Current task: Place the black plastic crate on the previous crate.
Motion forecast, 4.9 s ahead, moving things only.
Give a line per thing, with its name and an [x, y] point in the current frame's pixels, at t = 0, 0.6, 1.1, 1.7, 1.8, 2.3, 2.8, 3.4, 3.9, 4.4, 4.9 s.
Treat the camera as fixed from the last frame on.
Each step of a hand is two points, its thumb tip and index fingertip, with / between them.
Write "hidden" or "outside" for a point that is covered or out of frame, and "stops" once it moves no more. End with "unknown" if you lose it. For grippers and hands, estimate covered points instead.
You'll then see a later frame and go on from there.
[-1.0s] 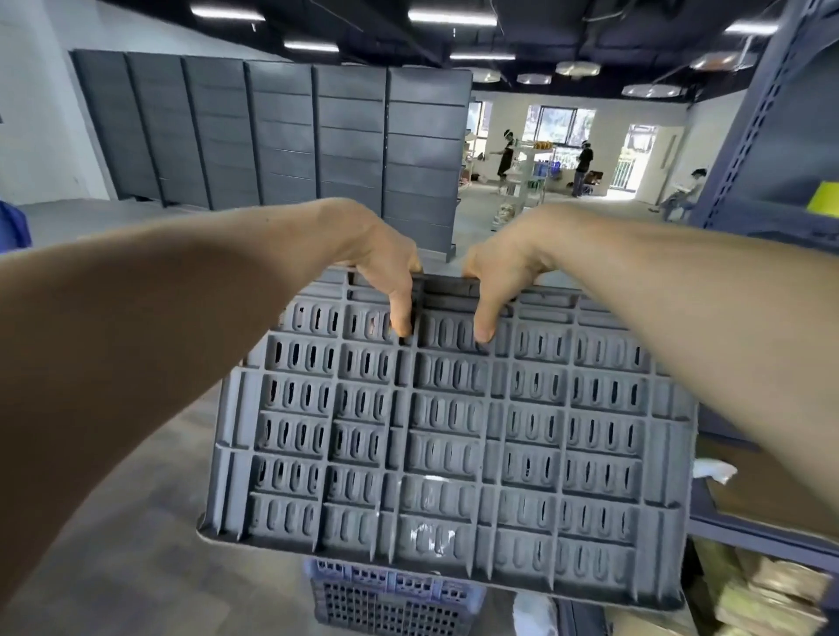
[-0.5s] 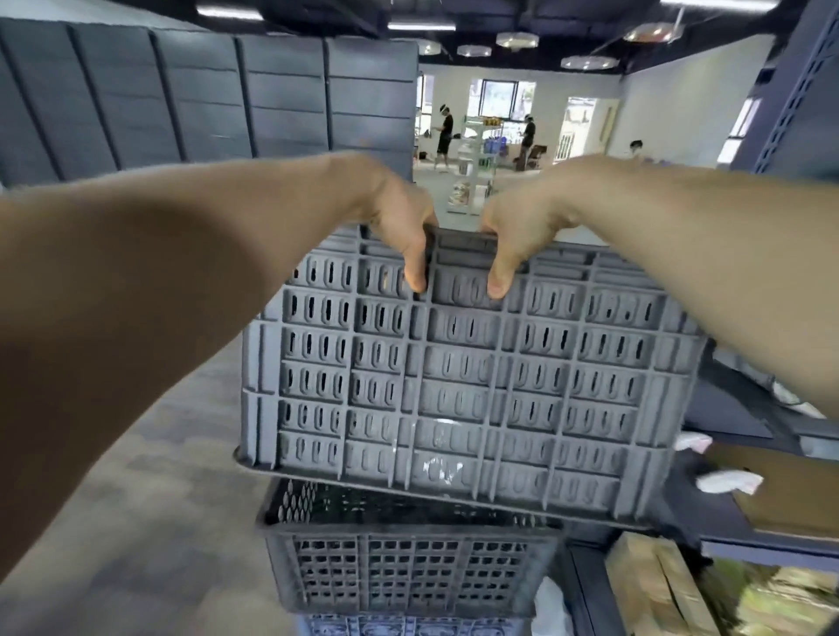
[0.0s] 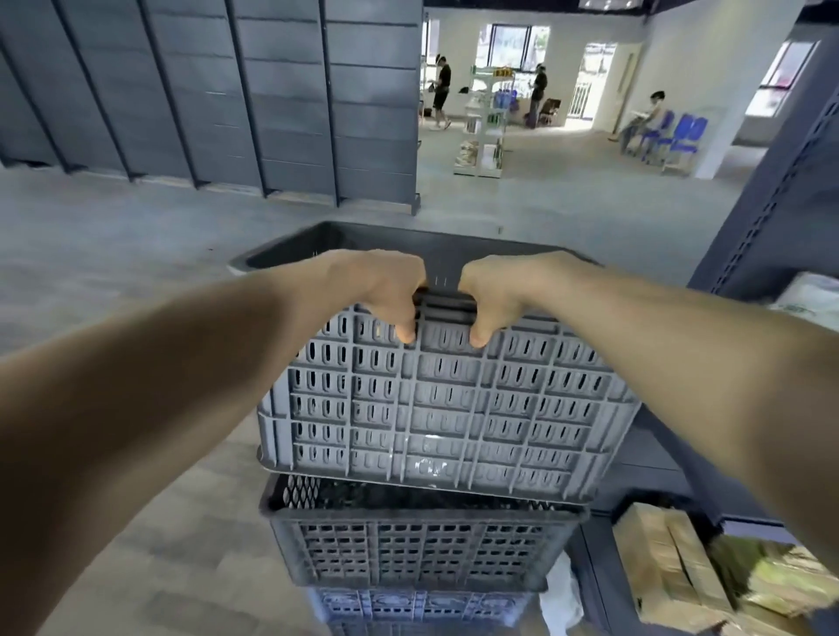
black slotted plastic crate: [439, 367] [438, 367] [436, 366] [434, 372] [433, 370] [455, 390] [455, 393] [455, 393] [464, 401] [470, 423] [445, 403]
left hand: [419, 341]/[407, 315] [413, 403]/[401, 386] [413, 411]/[402, 390] [403, 412]/[396, 394] [403, 415]/[390, 397] [437, 412]/[435, 390] [393, 321]/[406, 319] [378, 313]/[390, 311] [357, 277]/[378, 267] [355, 270]/[382, 262] [264, 298]/[288, 283]
right hand: [467, 350]/[476, 314] [480, 403]/[490, 387] [476, 412]/[491, 396] [479, 392]/[472, 391] [474, 397]/[466, 382] [461, 412]/[467, 403] [388, 350]/[440, 361] [384, 372]/[422, 368] [341, 391]/[383, 389] [319, 386]/[359, 394] [274, 327]/[277, 326]

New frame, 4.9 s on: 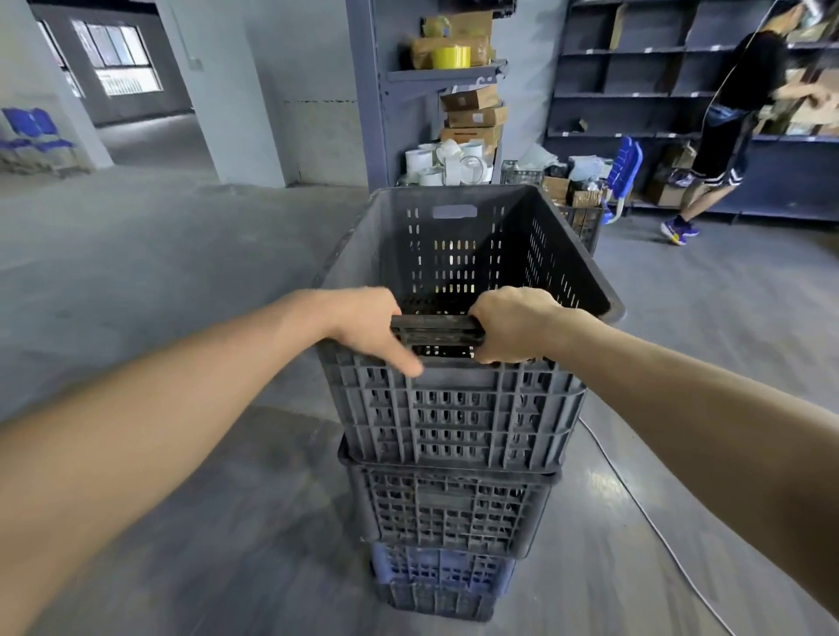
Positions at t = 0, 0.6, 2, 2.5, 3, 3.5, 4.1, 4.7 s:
left hand: [427, 361]/[388, 346] [406, 357]/[396, 332] [404, 354]/[391, 343] [392, 349]/[382, 336] [390, 353]/[373, 336] stops

